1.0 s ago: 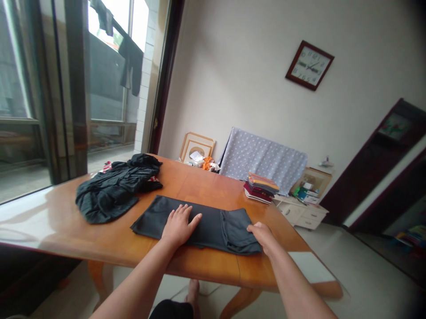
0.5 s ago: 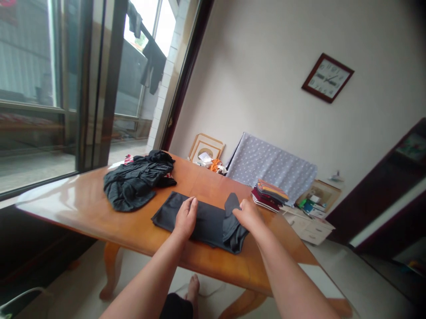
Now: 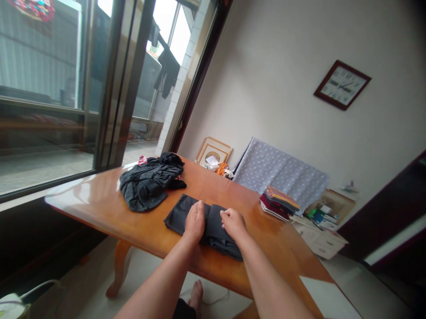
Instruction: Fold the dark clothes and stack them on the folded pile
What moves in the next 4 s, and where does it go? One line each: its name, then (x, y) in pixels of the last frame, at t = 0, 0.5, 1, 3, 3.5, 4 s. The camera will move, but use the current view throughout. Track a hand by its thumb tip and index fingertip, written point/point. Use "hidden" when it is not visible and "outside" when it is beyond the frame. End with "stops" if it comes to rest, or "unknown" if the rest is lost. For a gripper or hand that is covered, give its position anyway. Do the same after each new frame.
dark gray trousers: (210, 226) (214, 227) (217, 227) (227, 226) (229, 229) (220, 227)
left hand: (201, 204)/(206, 205) (212, 209)/(210, 209) (216, 220)/(212, 213) (231, 206)/(227, 208) (224, 219)/(223, 216) (215, 209)/(212, 198)
right hand: (222, 211)/(222, 219) (239, 228)/(237, 223) (241, 230)/(239, 225) (242, 215)/(233, 217) (238, 217)/(236, 215) unknown

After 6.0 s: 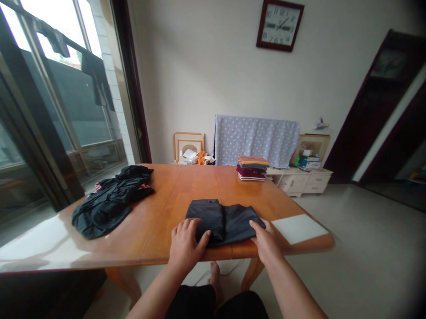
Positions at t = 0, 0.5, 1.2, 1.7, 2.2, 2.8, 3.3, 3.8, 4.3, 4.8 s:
dark gray trousers: (223, 223) (224, 222) (214, 225) (209, 225) (206, 225) (203, 223) (207, 218) (203, 223) (205, 220) (200, 219)
left hand: (207, 234)/(202, 223) (204, 222)/(206, 214) (166, 226)/(156, 212) (133, 221)/(129, 220) (132, 223)/(125, 226) (122, 205)/(109, 216) (151, 204)/(147, 204) (127, 223)/(125, 222) (130, 229)/(131, 222) (172, 233)/(176, 228)
right hand: (252, 221)/(255, 218) (256, 224)/(258, 214) (266, 225)/(271, 216) (271, 225)/(275, 216) unknown

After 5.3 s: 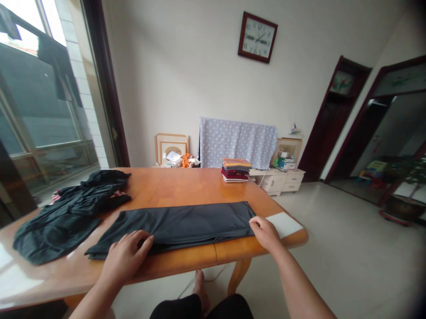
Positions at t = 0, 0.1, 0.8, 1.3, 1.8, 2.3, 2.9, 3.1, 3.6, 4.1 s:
dark gray trousers: (183, 227) (185, 226) (183, 225) (185, 227) (194, 229) (193, 228) (196, 228) (192, 226) (180, 227) (182, 226)
left hand: (151, 239)/(150, 240) (152, 231)/(149, 233) (168, 234)/(164, 224) (170, 230)/(164, 220) (118, 221)/(117, 223) (110, 224)/(109, 225) (147, 221)/(141, 213) (151, 217)/(144, 211) (228, 221)/(224, 210) (226, 226)/(220, 213)
right hand: (254, 222)/(251, 224) (260, 216)/(256, 218) (261, 213)/(260, 214) (237, 212)/(241, 206) stops

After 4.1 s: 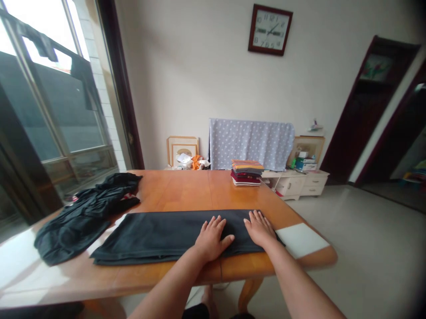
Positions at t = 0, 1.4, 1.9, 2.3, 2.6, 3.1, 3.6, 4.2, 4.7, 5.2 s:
dark gray trousers: (186, 234) (209, 238) (208, 236) (213, 233) (235, 227) (239, 226) (239, 229) (235, 229) (233, 231) (232, 233)
left hand: (232, 238)/(227, 222) (166, 239)/(170, 234) (148, 234)/(149, 228) (175, 228)/(177, 224) (209, 233)/(211, 231) (216, 234)/(216, 235) (212, 225)/(212, 228) (226, 226)/(216, 214) (220, 221)/(213, 212) (205, 216)/(200, 210)
right hand: (246, 221)/(251, 212) (172, 213)/(164, 225) (160, 232)/(165, 230) (213, 208)/(212, 203) (259, 216)/(256, 212) (269, 221)/(263, 216) (274, 208)/(271, 204) (246, 216)/(252, 209) (247, 217)/(251, 209) (251, 214)/(244, 202)

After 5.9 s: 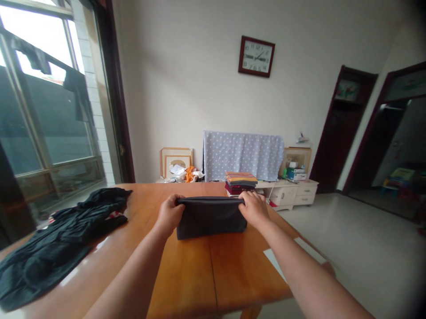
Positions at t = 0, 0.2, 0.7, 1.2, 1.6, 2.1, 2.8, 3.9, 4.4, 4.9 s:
dark gray trousers: (212, 217) (204, 221) (200, 256) (203, 254) stops
left hand: (183, 209)/(184, 202) (166, 237)/(171, 232) (148, 300)/(158, 288) (182, 266)/(183, 250) (185, 266)/(185, 253) (193, 264)/(189, 247) (197, 270)/(190, 247) (200, 248)/(199, 234) (207, 252)/(205, 236) (215, 260)/(212, 242)
right hand: (243, 206)/(240, 202) (240, 234)/(234, 230) (251, 278)/(241, 272) (242, 260)/(235, 252) (258, 272)/(251, 259) (260, 269)/(256, 269) (218, 252)/(227, 236) (209, 240)/(206, 234) unknown

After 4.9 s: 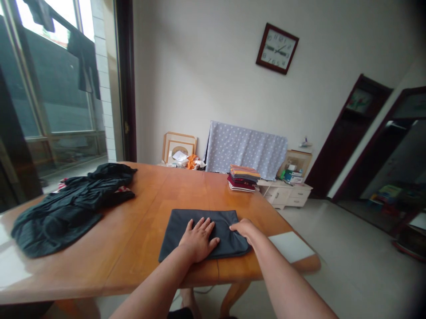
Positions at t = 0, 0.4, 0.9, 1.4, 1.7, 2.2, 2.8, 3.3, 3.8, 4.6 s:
dark gray trousers: (208, 233) (207, 233) (203, 231) (195, 232) (192, 234) (187, 236) (181, 241) stops
left hand: (219, 239)/(216, 224) (220, 240)/(216, 224) (219, 243)/(216, 223) (213, 262)/(216, 250) (209, 277)/(214, 265) (185, 259)/(188, 254) (165, 255)/(166, 259) (158, 245)/(162, 244) (166, 249)/(168, 250) (166, 256)/(167, 252)
right hand: (229, 229)/(231, 226) (232, 225)/(231, 226) (228, 220)/(224, 220) (215, 217)/(216, 215) (210, 216)/(211, 212) (192, 219)/(195, 213) (177, 231)/(178, 223) (175, 230)/(175, 226) (173, 229)/(173, 225) (178, 214)/(178, 218)

